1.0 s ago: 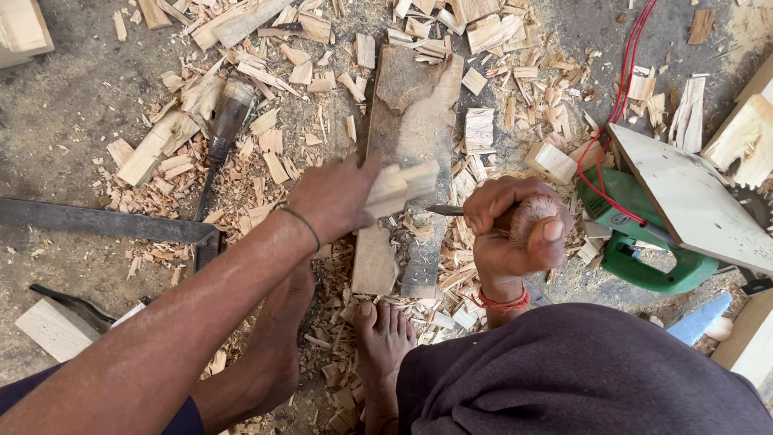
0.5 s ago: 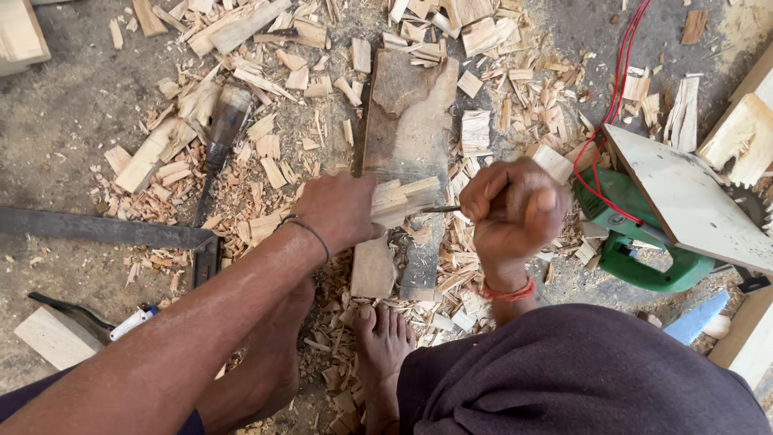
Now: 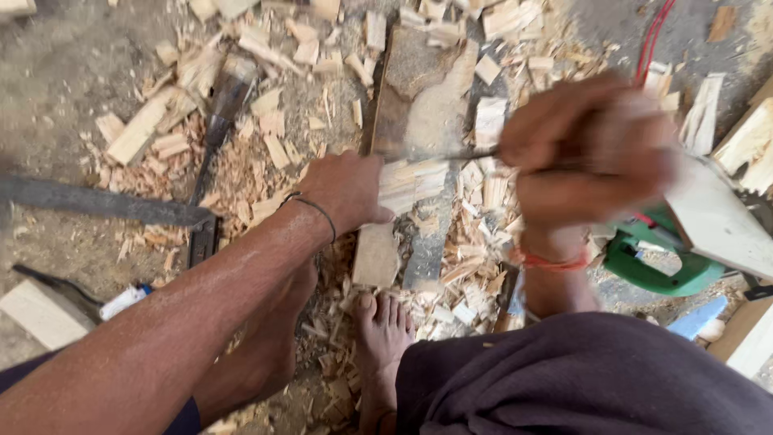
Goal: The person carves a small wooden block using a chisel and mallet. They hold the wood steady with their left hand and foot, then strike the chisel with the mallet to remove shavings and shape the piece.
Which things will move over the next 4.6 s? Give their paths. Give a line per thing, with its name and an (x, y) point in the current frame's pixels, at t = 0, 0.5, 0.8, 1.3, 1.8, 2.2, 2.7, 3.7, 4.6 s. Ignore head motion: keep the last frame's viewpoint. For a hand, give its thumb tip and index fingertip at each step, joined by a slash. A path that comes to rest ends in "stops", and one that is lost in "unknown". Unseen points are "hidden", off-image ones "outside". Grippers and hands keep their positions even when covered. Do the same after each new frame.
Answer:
narrow chisel with round brown wooden handle: (531, 149) (540, 151) (553, 152) (563, 147) (502, 164) (501, 164) (525, 161) (578, 152) (552, 153)
left hand: (389, 225)/(369, 183) (391, 223)/(369, 185) (391, 225)/(371, 183) (390, 221)/(382, 174) (395, 221)/(376, 183) (397, 222)/(399, 165) (397, 226)/(389, 175) (394, 223)/(370, 193) (392, 220)/(371, 186)
right hand: (730, 176)/(606, 145) (753, 190)/(624, 160) outside/(643, 163) (752, 186)/(634, 165) (648, 132)/(563, 136) (649, 125)/(565, 135) unknown

